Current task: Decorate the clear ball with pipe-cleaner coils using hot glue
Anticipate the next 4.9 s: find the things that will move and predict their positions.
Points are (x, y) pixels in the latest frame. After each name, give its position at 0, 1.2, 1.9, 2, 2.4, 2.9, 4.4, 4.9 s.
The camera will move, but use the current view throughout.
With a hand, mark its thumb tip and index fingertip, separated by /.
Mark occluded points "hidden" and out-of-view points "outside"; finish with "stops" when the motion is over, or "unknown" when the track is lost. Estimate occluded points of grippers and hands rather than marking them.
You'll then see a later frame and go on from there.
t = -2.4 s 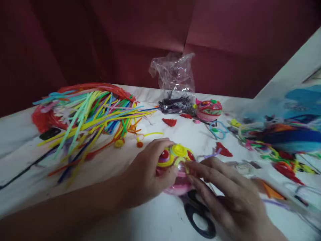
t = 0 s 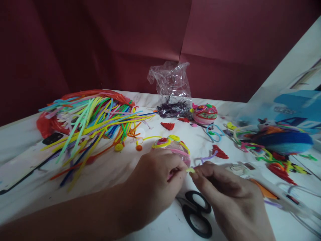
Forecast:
short pale yellow pipe-cleaner piece: (190, 170) (185, 176) (188, 169) (188, 169) (187, 165) (188, 173) (187, 168) (185, 171)
left hand: (180, 169)/(185, 179) (179, 178)/(178, 187) (183, 176)/(179, 184) (183, 175)/(179, 184) (186, 170)/(184, 175) (186, 177)/(183, 179) (189, 168)/(188, 178) (182, 170)/(181, 190)
right hand: (192, 172)/(193, 186) (198, 180)/(188, 182) (196, 175)/(192, 182) (195, 175)/(192, 181) (193, 173)/(192, 186) (189, 175)/(191, 187) (189, 169)/(190, 178) (184, 172)/(184, 178)

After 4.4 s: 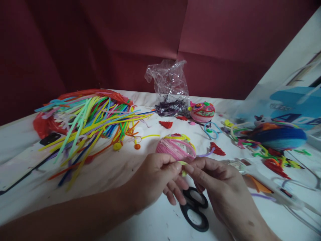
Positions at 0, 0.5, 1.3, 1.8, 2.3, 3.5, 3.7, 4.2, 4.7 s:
clear ball with pink and yellow pipe-cleaner decoration: (176, 151) (176, 151) (176, 151) (176, 151) (176, 158) (170, 172) stops
short pale yellow pipe-cleaner piece: (183, 165) (181, 168) (182, 168) (185, 166) (203, 155) (175, 167) (174, 167) (173, 164) (172, 164)
left hand: (186, 165)/(185, 175) (179, 167)/(178, 186) (180, 168)/(178, 187) (176, 159)/(180, 189) (186, 146)/(178, 130) (172, 169)/(175, 152) (170, 166)/(173, 152) (167, 164)/(172, 152) (168, 164)/(172, 152)
right hand: (185, 166)/(186, 174) (181, 169)/(180, 175) (183, 168)/(187, 180) (187, 166)/(190, 176) (207, 149)/(208, 160) (176, 164)/(180, 172) (175, 165)/(179, 174) (180, 170)/(182, 172) (181, 171)/(173, 167)

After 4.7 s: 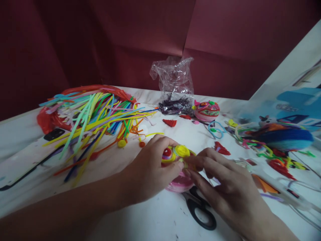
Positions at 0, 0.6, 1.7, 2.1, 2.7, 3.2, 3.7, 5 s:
clear ball with pink and yellow pipe-cleaner decoration: (179, 169) (179, 169) (178, 169) (178, 169) (179, 170) (178, 168) (179, 167) (177, 162)
short pale yellow pipe-cleaner piece: (183, 162) (181, 161) (180, 163) (180, 163) (179, 164) (179, 162) (182, 160) (182, 154)
left hand: (178, 162)/(181, 150) (178, 163)/(182, 150) (176, 163)/(181, 150) (175, 167)/(182, 150) (171, 166)/(182, 153) (170, 165)/(184, 146) (173, 162)/(187, 162) (180, 185)/(182, 159)
right hand: (193, 169)/(184, 165) (196, 169)/(187, 163) (195, 172)/(184, 167) (194, 171)/(184, 167) (195, 174)/(183, 169) (195, 172)/(184, 168) (199, 174)/(186, 167) (199, 176)/(187, 160)

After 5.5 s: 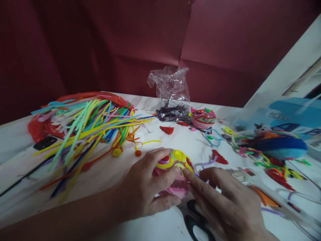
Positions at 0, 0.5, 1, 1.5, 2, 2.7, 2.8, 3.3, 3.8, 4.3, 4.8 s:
short pale yellow pipe-cleaner piece: (180, 165) (182, 166) (179, 162) (176, 159) (175, 159) (172, 159) (171, 160) (172, 162) (173, 167) (175, 176) (177, 177)
left hand: (176, 197)/(180, 171) (175, 196)/(180, 171) (176, 195)/(182, 167) (172, 194)/(179, 167) (166, 165)/(175, 165) (165, 160)/(174, 158) (165, 161)/(173, 160) (166, 163)/(167, 169) (167, 169)/(166, 177) (178, 176)/(168, 182) (184, 191)/(170, 192)
right hand: (195, 186)/(184, 170) (196, 177)/(188, 176) (194, 182)/(187, 170) (189, 182)/(179, 167) (189, 180)/(177, 170) (183, 159)/(175, 161) (182, 161)/(175, 163) (176, 161)/(176, 169) (181, 165)/(179, 173) (184, 168)/(181, 184) (185, 173)/(180, 188)

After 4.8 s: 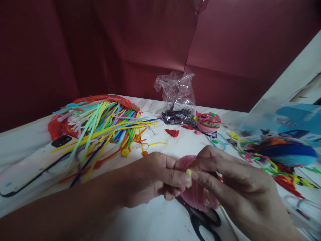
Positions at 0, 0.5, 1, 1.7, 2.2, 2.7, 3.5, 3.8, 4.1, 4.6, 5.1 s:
short pale yellow pipe-cleaner piece: (189, 173) (188, 167) (190, 174) (195, 183) (192, 191) (192, 177) (195, 180) (193, 176) (191, 186) (192, 169) (189, 171)
left hand: (196, 185)/(183, 187) (191, 172)/(186, 179) (192, 174)/(195, 181) (201, 180)/(198, 189) (203, 189)/(196, 198) (197, 174)/(191, 188) (201, 176)/(190, 189) (195, 171)/(187, 183) (194, 180)/(188, 191) (193, 176)/(188, 182) (186, 180)/(185, 192)
right hand: (196, 170)/(192, 183) (189, 166)/(190, 178) (195, 171)/(187, 170) (192, 183)/(194, 187) (193, 185)/(198, 194) (198, 177)/(199, 179) (188, 181)/(195, 199) (192, 175)/(194, 194) (192, 175)/(197, 190) (193, 170)/(196, 184) (193, 171)/(197, 184)

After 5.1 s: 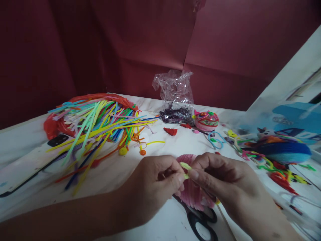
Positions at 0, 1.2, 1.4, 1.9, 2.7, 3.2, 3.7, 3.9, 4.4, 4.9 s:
clear ball with pink and yellow pipe-cleaner decoration: (195, 183) (201, 184) (195, 183) (177, 175) (177, 175) (178, 173) (177, 171) (177, 171) (176, 172) (176, 169)
short pale yellow pipe-cleaner piece: (185, 169) (201, 165) (204, 168) (178, 162) (178, 162) (181, 164) (181, 170) (180, 169) (179, 165) (180, 165)
left hand: (182, 178)/(181, 190) (198, 160)/(195, 168) (199, 164)/(197, 170) (172, 159)/(173, 165) (174, 160)/(176, 167) (173, 159)/(177, 149) (170, 158)/(179, 155) (176, 160)/(179, 156) (176, 166)/(177, 155) (172, 164)/(175, 155)
right hand: (188, 169)/(193, 182) (231, 179)/(224, 179) (215, 178)/(205, 182) (188, 163)/(190, 169) (183, 167)/(186, 177) (182, 166)/(189, 173) (181, 168)/(190, 177) (183, 166)/(190, 174) (184, 166)/(188, 172) (189, 170)/(183, 173)

